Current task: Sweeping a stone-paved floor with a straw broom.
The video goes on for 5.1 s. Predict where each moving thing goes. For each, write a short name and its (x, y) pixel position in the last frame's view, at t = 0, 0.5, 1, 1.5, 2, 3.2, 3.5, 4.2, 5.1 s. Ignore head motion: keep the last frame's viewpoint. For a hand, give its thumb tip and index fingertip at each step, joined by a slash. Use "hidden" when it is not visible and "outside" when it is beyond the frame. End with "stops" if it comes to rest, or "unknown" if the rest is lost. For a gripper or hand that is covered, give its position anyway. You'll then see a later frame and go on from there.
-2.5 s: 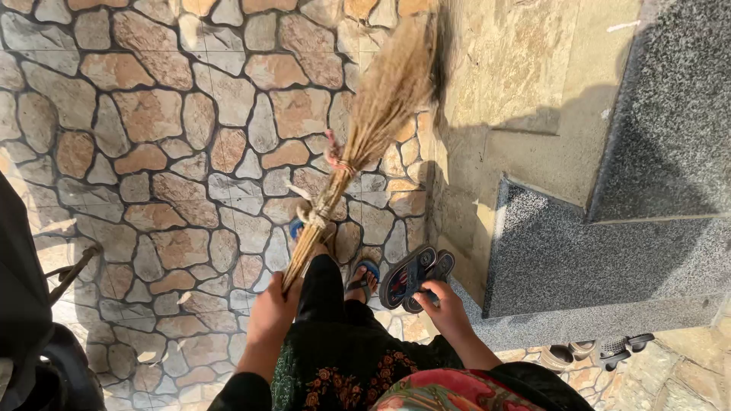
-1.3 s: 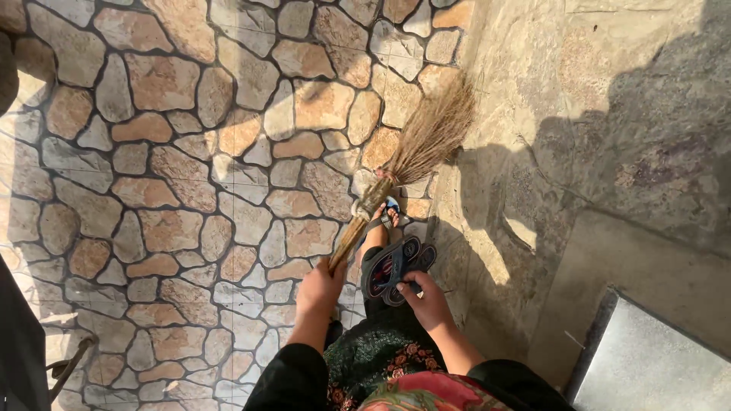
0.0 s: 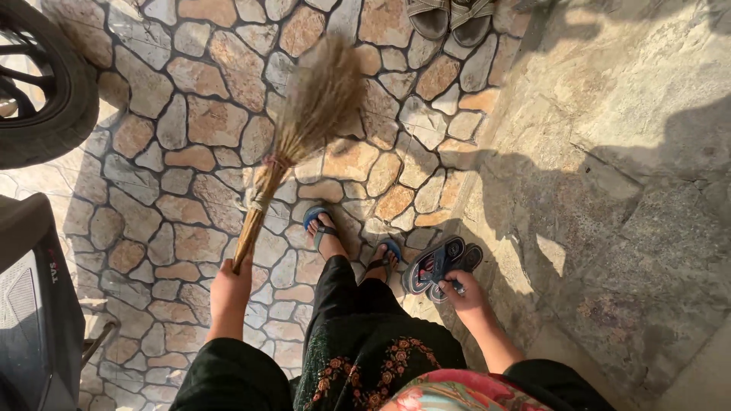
straw broom: (276, 163) outside hidden hidden hidden (298, 41) (302, 48) outside outside
pair of grey-beige strap sandals: (450, 17) (450, 17) (450, 17) (450, 17) (450, 17) outside outside (432, 33) (412, 13)
left hand: (248, 257)/(239, 270) outside unknown

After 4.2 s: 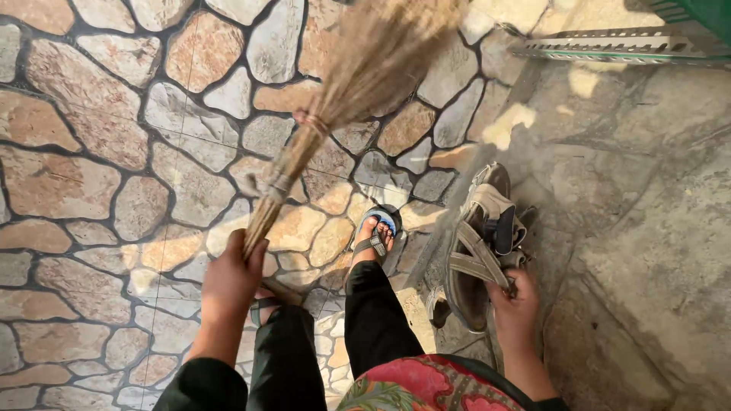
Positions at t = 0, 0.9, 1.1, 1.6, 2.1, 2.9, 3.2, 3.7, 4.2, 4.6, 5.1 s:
straw broom: (314, 123) (41, 14) (107, 18) outside outside hidden hidden hidden hidden hidden hidden
pair of grey-beige strap sandals: (485, 245) (454, 216) (462, 190) (468, 90) (471, 59) stops
left hand: (263, 242)/(246, 238) (82, 125)/(85, 153) (152, 253)/(144, 258) outside outside unknown
right hand: (491, 282)/(497, 277) (464, 266)/(474, 261) (472, 250)/(487, 241) (446, 120)/(464, 113) (350, 239)/(366, 200) unknown

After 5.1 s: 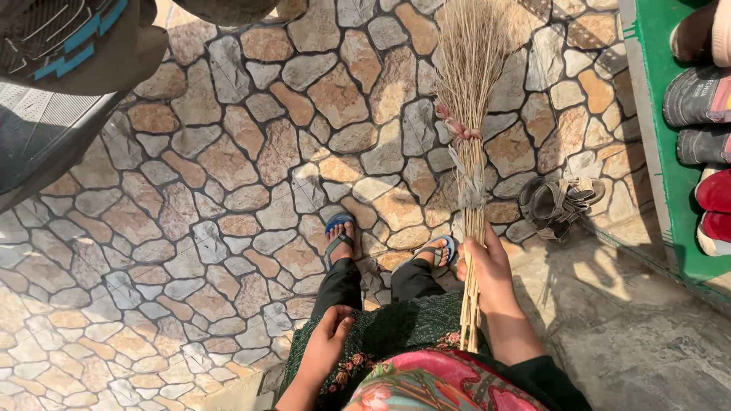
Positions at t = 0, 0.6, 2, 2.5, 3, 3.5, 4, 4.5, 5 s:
straw broom: (467, 135) outside outside outside (94, 275) (119, 233) (119, 206) (122, 144) (129, 164)
left hand: (350, 320)/(349, 312) (401, 286)/(399, 281) outside outside (133, 299)/(120, 298) (159, 242)/(145, 245) (161, 213)/(143, 218) (166, 169)/(144, 160) (171, 186)/(150, 182)
right hand: (467, 241)/(470, 217) (524, 28)/(517, 15) outside outside (143, 296)/(149, 287) (194, 228)/(197, 223) (213, 211)/(211, 208) (279, 183)/(278, 185) (223, 198)/(223, 195)

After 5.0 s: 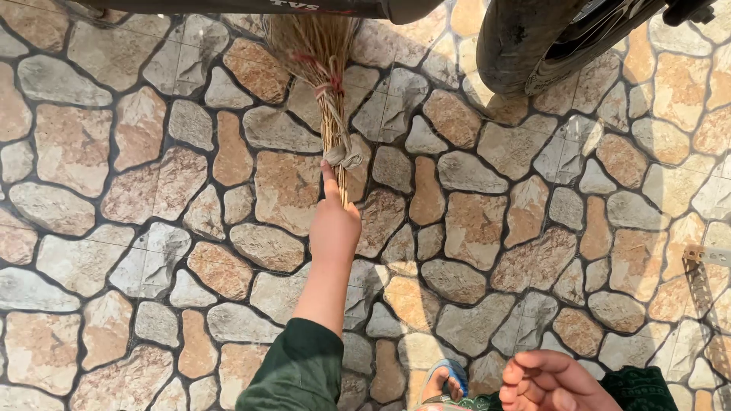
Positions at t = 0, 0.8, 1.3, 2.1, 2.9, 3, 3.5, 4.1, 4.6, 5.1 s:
straw broom: (328, 88) (473, 250) outside hidden hidden hidden hidden hidden hidden hidden
left hand: (348, 208)/(318, 162) outside/(428, 345) outside unknown
right hand: (564, 391)/(526, 361) outside outside unknown

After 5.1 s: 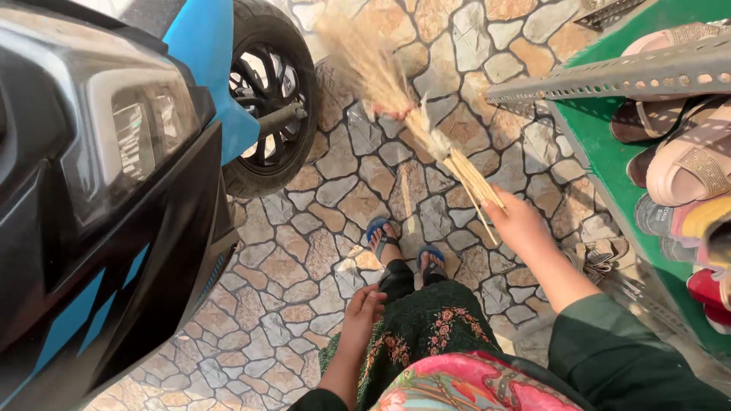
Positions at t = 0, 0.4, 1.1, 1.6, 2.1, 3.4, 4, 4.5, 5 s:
straw broom: (405, 111) outside outside outside outside outside outside outside outside
left hand: (374, 294)/(378, 286) (474, 86)/(446, 89) outside outside outside outside outside outside outside
right hand: (487, 203)/(492, 186) (471, 125)/(491, 86) (572, 29)/(555, 31) outside outside outside outside outside outside

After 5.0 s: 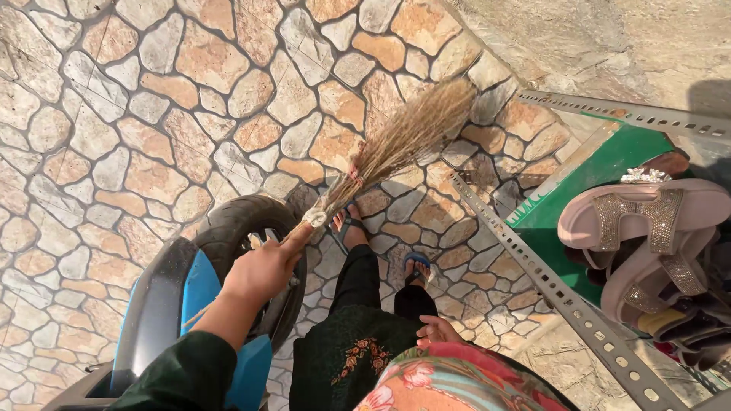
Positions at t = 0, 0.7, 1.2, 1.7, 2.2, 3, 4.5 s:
straw broom: (355, 178) (176, 166) outside outside outside outside outside
left hand: (295, 256)/(307, 223) (95, 235)/(129, 206) outside outside outside outside outside
right hand: (431, 329)/(423, 317) (346, 305)/(345, 297) (145, 222)/(162, 209) outside outside outside outside

